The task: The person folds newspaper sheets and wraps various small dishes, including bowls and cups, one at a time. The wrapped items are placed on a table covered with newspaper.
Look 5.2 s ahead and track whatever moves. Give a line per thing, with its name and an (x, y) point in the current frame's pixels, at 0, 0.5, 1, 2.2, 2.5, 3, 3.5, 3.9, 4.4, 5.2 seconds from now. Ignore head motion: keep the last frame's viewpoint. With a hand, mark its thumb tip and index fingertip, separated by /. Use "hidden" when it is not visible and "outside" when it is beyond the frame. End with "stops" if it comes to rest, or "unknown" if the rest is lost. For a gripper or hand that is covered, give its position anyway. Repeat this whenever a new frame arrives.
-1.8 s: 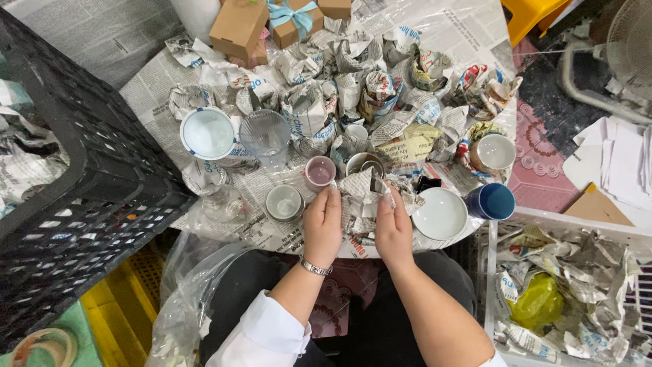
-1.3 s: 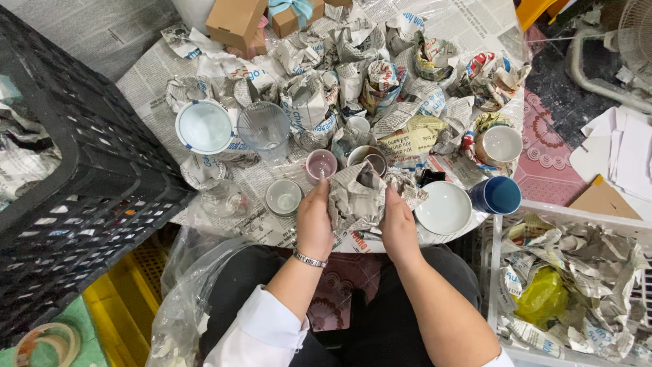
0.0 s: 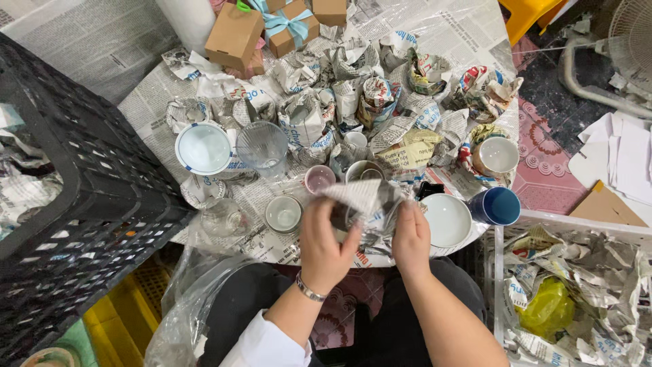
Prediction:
pale green ceramic bowl: (369, 214) (362, 219) (268, 168) (261, 147) stops
newspaper sheet with blue lettering: (367, 207) (371, 212) (370, 185) (352, 198) (348, 199) (346, 201) (343, 202) (343, 202) (343, 203) (373, 227)
left hand: (358, 223)/(338, 196) (343, 210)/(348, 224) (263, 173)/(266, 166) (275, 153)/(242, 147) (277, 156)/(244, 149) (262, 160)/(244, 152) (271, 159)/(250, 155) (275, 163)/(255, 153) (255, 167)/(248, 166) (342, 221)/(333, 186)
right hand: (407, 205)/(393, 213) (415, 198)/(390, 195) (417, 189)/(402, 181) (405, 193)/(389, 188) (404, 194)/(387, 190) (401, 194)/(383, 189) (399, 196)/(383, 191) (398, 196)/(383, 191) (399, 195)/(383, 191) (412, 194)/(396, 206)

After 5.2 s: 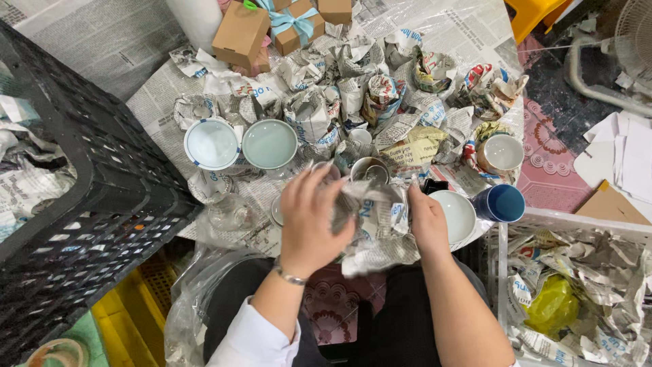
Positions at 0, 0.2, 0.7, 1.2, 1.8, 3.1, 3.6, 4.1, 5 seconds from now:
newspaper sheet with blue lettering: (377, 224) (379, 236) (364, 203) (344, 184) (376, 218) (282, 310) (289, 306) (286, 301) (274, 308)
left hand: (346, 217)/(338, 182) (352, 231)/(368, 179) (349, 216)/(344, 186) (304, 182)/(311, 189) (339, 197)/(346, 202) (298, 338)/(279, 298) (281, 301)/(267, 280) (284, 307)/(272, 268) (248, 274)/(228, 244)
right hand: (416, 192)/(400, 204) (401, 198)/(392, 216) (378, 221)/(377, 185) (394, 197)/(385, 188) (428, 187)/(414, 182) (313, 280)/(318, 270) (314, 269)/(320, 258) (327, 312)/(295, 305) (331, 301)/(295, 301)

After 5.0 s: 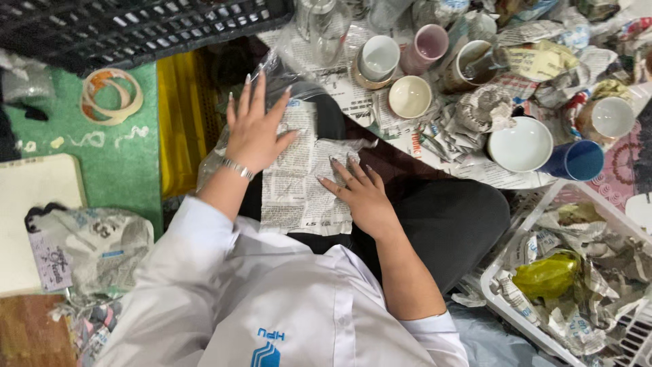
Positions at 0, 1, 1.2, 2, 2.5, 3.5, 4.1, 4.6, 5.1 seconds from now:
left hand: (294, 133)/(290, 95) (266, 189)/(255, 198) (269, 175)/(257, 193) (282, 196)/(257, 169) (269, 188)/(263, 176) (312, 210)/(311, 177) (313, 210)/(314, 176) (311, 207)/(302, 171) (287, 185)/(264, 161)
right hand: (353, 197)/(323, 180) (342, 186)/(341, 192) (343, 175)/(339, 175) (339, 175)/(338, 163) (342, 169)/(343, 158) (332, 176)/(339, 158) (331, 182)/(336, 191) (331, 184)/(332, 187) (334, 185)/(338, 182)

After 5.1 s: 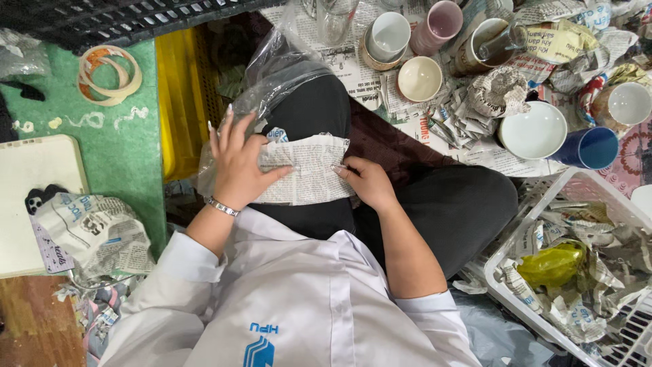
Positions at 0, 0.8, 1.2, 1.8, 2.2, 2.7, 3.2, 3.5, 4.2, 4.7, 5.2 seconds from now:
newspaper sheet with blue lettering: (303, 169) (302, 175) (303, 174) (310, 177) (307, 163) (321, 164) (296, 158) (289, 153) (292, 152) (296, 152) (289, 158)
left hand: (290, 170)/(267, 145) (289, 178)/(271, 158) (290, 185)/(281, 163) (297, 169)/(295, 136) (328, 198)/(328, 162) (312, 179)/(309, 147) (309, 176)/(304, 144) (260, 159)/(238, 126) (301, 196)/(294, 145) (305, 192)/(288, 137) (304, 197)/(286, 142)
right hand: (338, 171)/(342, 168) (337, 169)/(343, 164) (338, 169)/(344, 164) (347, 163)/(350, 175) (342, 164)/(342, 158) (356, 161)/(347, 169) (307, 196)/(298, 169) (290, 200)/(279, 173) (320, 199)/(311, 176) (330, 167)/(316, 140) (309, 185)/(315, 148)

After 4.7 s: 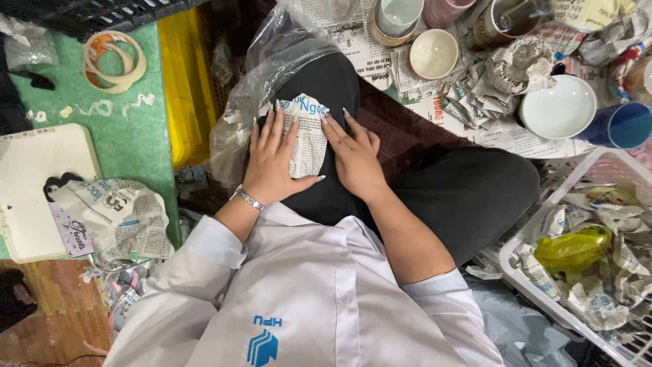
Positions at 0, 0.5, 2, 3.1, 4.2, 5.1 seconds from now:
newspaper sheet with blue lettering: (304, 136) (301, 142) (380, 179) (363, 168) (385, 170) (416, 69)
small orange bowl with cream interior: (434, 54) (434, 54) (434, 54) (434, 54) (434, 54) (456, 79)
left hand: (314, 177)/(296, 120) (313, 182)/(293, 125) (352, 180)/(356, 178) (349, 166)/(353, 166) (358, 169)/(344, 126) (395, 77)/(400, 73)
right hand: (339, 150)/(324, 123) (317, 170)/(323, 131) (382, 191)/(400, 170) (351, 199)/(366, 157) (384, 182)/(386, 177) (436, 103)/(442, 102)

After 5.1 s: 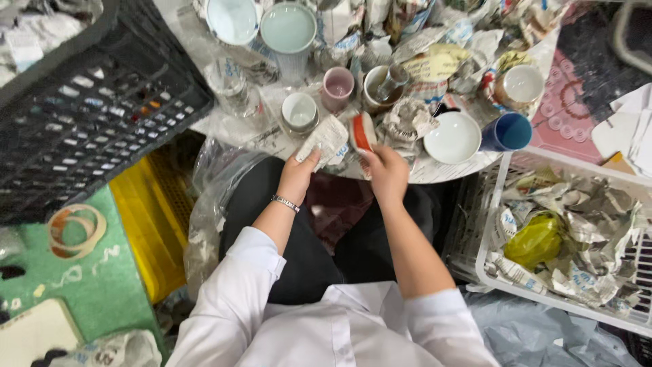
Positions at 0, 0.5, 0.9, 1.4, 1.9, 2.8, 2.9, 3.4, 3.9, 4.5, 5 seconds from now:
newspaper sheet with blue lettering: (324, 142) (333, 155) (338, 155) (338, 155) hidden hidden hidden hidden hidden hidden hidden
small orange bowl with cream interior: (363, 134) (345, 130) (342, 130) (342, 130) (342, 130) (342, 130) (342, 130) (342, 130) (342, 130) (342, 130) hidden
dish wrapped in yellowish newspaper: (436, 63) (436, 63) (436, 63) (436, 63) (436, 63) (436, 63) (436, 63) (436, 61) (440, 66) (388, 68) (366, 80)
left hand: (320, 145)/(324, 140) (335, 150)/(325, 142) (331, 160)/(317, 153) (329, 166)/(306, 148) (344, 184)/(343, 176) (377, 167)/(374, 165) (373, 174)/(372, 169) (376, 159)/(373, 160) (373, 160)/(381, 148) (366, 147)/(361, 111) (329, 125)/(346, 120)
right hand: (362, 153)/(367, 150) (342, 155)/(347, 147) (349, 178)/(350, 157) (381, 222)/(384, 205) (358, 222)/(357, 213) (410, 110)/(441, 59) (407, 116)/(438, 60) (427, 106)/(433, 63) (454, 108)/(450, 69) (398, 112)/(416, 83) (401, 109)/(401, 92)

